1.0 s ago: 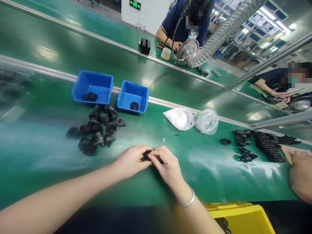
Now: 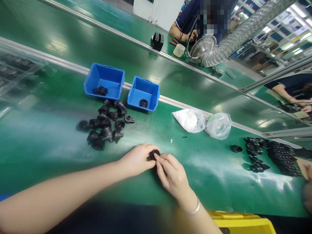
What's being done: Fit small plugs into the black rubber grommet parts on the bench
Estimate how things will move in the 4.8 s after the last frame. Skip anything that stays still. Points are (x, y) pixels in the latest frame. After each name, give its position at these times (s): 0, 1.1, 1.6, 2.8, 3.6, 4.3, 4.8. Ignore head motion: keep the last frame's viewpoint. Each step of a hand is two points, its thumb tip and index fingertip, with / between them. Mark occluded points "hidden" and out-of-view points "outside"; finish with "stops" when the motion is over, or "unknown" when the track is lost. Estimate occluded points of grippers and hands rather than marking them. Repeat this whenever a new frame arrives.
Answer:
black rubber grommet: (154, 155) (156, 155) (159, 163) (245, 150) hidden hidden hidden
black rubber grommet: (129, 120) (129, 120) (129, 120) hidden (155, 152) (159, 157) (155, 153)
left hand: (154, 161)/(161, 153) (159, 155)/(166, 153) (161, 161)/(166, 154) (140, 135)/(140, 130) (159, 158)/(157, 154) (170, 166)/(166, 155) (167, 164)/(163, 151)
right hand: (159, 165)/(154, 156) (168, 161)/(167, 150) (159, 170)/(157, 156) (236, 146)/(241, 145) (232, 144)/(229, 142) (175, 142)/(174, 145) (173, 145)/(172, 147)

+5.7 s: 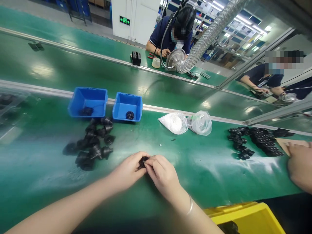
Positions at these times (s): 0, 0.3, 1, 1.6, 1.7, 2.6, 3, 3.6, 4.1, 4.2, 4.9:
black rubber grommet: (144, 162) (145, 162) (147, 164) (144, 161) (144, 161) (142, 158) (145, 158) (144, 162) (177, 151) (196, 152) hidden
black rubber grommet: (109, 140) (109, 140) (109, 140) (109, 140) (109, 140) (109, 140) (109, 140) (109, 140) (120, 146) (123, 147) (142, 157)
small black pin: (173, 139) (173, 139) (172, 140) (145, 162) (146, 162) hidden hidden hidden hidden hidden hidden
left hand: (145, 169)/(151, 160) (144, 169)/(152, 160) (151, 171)/(153, 164) (150, 170)/(152, 163) (150, 170)/(152, 163) (147, 166)/(149, 156) (145, 163)/(151, 150) (150, 170)/(150, 157) (132, 149)/(131, 138) (122, 142)/(120, 134) (144, 151)/(148, 155)
right hand: (148, 165)/(144, 165) (149, 168)/(143, 168) (175, 141)/(173, 142) (148, 163)/(145, 163) (149, 164)/(145, 163) (150, 171)/(141, 158) (152, 164)/(153, 152) (150, 164)/(143, 155) (176, 153)/(175, 147) (193, 151)/(194, 146) (178, 124)/(176, 122)

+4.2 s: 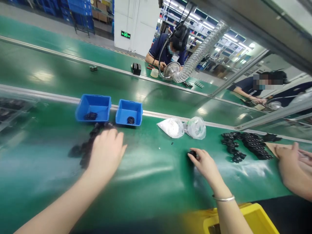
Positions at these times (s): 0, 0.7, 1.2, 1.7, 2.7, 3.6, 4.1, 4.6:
black rubber grommet: (125, 149) (143, 158) (140, 156) (140, 158) (140, 157) (144, 163) (146, 163) (147, 163)
handful of small white plugs: hidden hidden hidden (176, 121) (160, 147) stops
small white plug: hidden hidden hidden hidden hidden (167, 154) (159, 159) (146, 165)
left hand: (125, 144)/(123, 137) (146, 151)/(148, 156) (140, 147)/(148, 155) (140, 149)/(148, 157) (141, 150)/(147, 158) (154, 164)/(155, 159) (153, 171)/(154, 159) (146, 170)/(153, 158)
right hand: (189, 154)/(190, 149) (175, 128)/(174, 127) (169, 126)/(168, 127) (175, 122)/(175, 125) (171, 142)/(168, 142) (168, 154)/(168, 157) (162, 160)/(161, 162) (150, 170)/(146, 167)

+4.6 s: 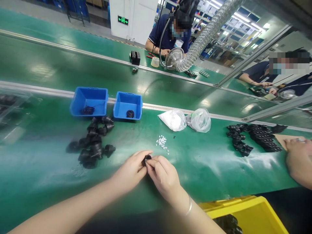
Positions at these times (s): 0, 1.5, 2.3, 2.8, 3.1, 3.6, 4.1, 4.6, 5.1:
black rubber grommet: (148, 159) (147, 160) (144, 156) (144, 155) (143, 156) (144, 156) (145, 156) (148, 166) (217, 147)
black rubber grommet: (109, 150) (109, 150) (109, 150) (109, 150) (109, 150) (109, 150) (109, 150) (109, 150) (125, 153)
left hand: (147, 166)/(154, 154) (152, 167)/(154, 156) (147, 165)/(151, 152) (150, 164)/(152, 151) (148, 164)/(151, 152) (149, 165)/(151, 153) (150, 155)/(154, 151) (147, 164)/(154, 156) unknown
right hand: (151, 166)/(146, 163) (156, 157)/(155, 158) (150, 168)/(142, 157) (152, 167)/(145, 154) (151, 168)/(143, 155) (150, 169)/(143, 155) (161, 161)/(159, 150) (148, 172)/(144, 160) (213, 145)/(217, 144)

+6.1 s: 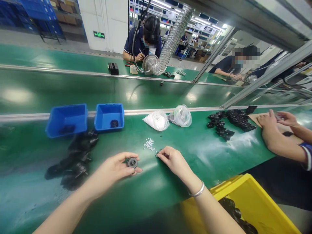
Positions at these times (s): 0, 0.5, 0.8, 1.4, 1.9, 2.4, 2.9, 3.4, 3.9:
black rubber grommet: (132, 162) (134, 167) (131, 168) (130, 170) (133, 168) (135, 168) (136, 169) (136, 167) (135, 166)
small white plug: (156, 155) (156, 155) (156, 155) (156, 155) (153, 157) (136, 169) stops
small black pin: hidden hidden hidden hidden hidden hidden hidden (161, 136) (151, 147)
left hand: (136, 168)/(139, 157) (134, 160)/(140, 160) (135, 161)/(138, 164) (140, 172)/(140, 168) (140, 173)/(141, 165) (136, 175)/(141, 163) (135, 176)/(143, 164) (140, 173)/(142, 164) (139, 172)/(141, 163)
right hand: (158, 154)/(160, 157) (157, 155)/(157, 157) (156, 156)/(156, 158) (155, 157)/(155, 159) (155, 156)/(155, 159) (140, 172)/(136, 170) (140, 173)/(134, 171) (163, 136)/(161, 136) (153, 147)/(153, 149)

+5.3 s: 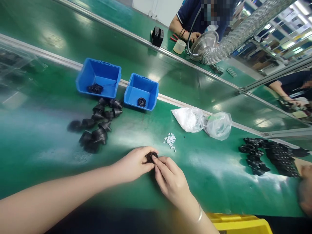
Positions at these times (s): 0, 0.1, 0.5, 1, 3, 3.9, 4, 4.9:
left hand: (155, 166)/(159, 156) (155, 165)/(159, 156) (154, 164)/(159, 156) (155, 165)/(159, 155) (173, 182)/(171, 174) (165, 178)/(167, 173) (163, 178)/(166, 173) (162, 179)/(165, 176)

